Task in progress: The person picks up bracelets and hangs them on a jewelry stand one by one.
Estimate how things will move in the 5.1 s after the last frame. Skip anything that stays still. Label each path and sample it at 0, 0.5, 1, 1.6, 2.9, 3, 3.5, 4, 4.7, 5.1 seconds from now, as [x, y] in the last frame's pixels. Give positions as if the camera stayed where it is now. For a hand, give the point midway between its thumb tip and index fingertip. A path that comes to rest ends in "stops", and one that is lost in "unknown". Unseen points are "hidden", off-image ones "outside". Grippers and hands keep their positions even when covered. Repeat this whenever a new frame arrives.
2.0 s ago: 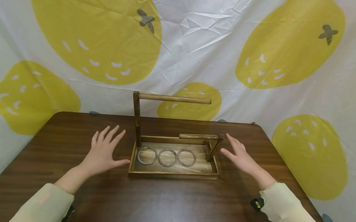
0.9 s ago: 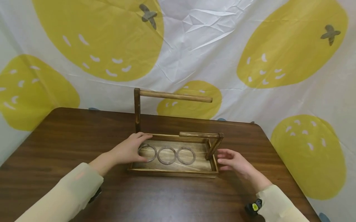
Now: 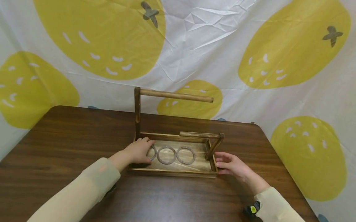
translucent pale pink bangle: [147, 153] [147, 153] [149, 151] [155, 145] [163, 138] [163, 138] [164, 135] [167, 134] [174, 131] [178, 132]
left hand: [157, 149] [154, 153] [158, 147] [162, 143] [169, 136] [169, 135] [171, 133] [173, 131] [179, 129] [182, 129]

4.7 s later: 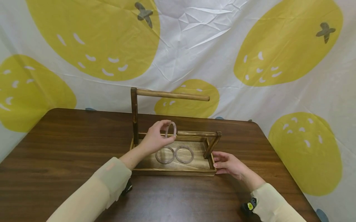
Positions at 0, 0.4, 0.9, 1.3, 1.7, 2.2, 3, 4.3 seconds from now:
translucent pale pink bangle: [171, 131] [175, 131] [177, 131] [180, 131] [182, 131] [184, 133] [188, 133] [191, 132]
left hand: [176, 129] [179, 129] [182, 129] [184, 129] [185, 129] [187, 131] [189, 130] [193, 130]

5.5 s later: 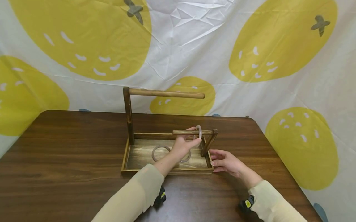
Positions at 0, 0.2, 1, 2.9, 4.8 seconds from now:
left hand: [199, 132] [200, 132] [185, 126] [171, 150] [167, 146]

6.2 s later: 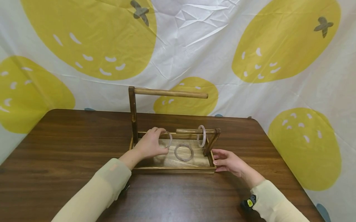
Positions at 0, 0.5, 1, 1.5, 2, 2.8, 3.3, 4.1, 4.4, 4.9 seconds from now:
translucent pale pink bangle: [164, 141] [166, 138] [166, 136] [167, 134] [169, 132] [175, 131] [178, 132] [182, 130] [183, 130] [185, 131]
left hand: [169, 138] [171, 136] [171, 134] [172, 132] [174, 130] [179, 129] [182, 130] [186, 129] stops

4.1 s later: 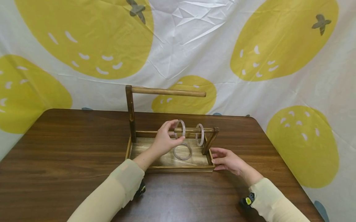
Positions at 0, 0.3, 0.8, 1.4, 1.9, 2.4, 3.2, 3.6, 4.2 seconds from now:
translucent pale pink bangle: [180, 129] [182, 129] [183, 130] [186, 131] [188, 131] [190, 132] stops
left hand: [184, 128] [185, 128] [186, 128] [188, 129] [189, 129] [191, 130] [190, 129] [185, 128] [179, 128]

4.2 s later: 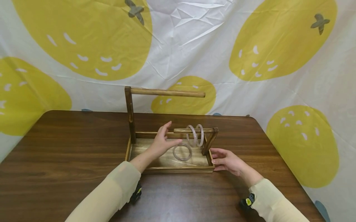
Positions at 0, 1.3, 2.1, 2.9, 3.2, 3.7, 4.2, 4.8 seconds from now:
translucent pale pink bangle: [182, 152] [182, 152] [182, 152] [182, 152] [184, 152] [182, 152] [179, 150] [173, 147]
left hand: [178, 129] [183, 144] [190, 148] [191, 150] [191, 151] [189, 149] [185, 149] [180, 144]

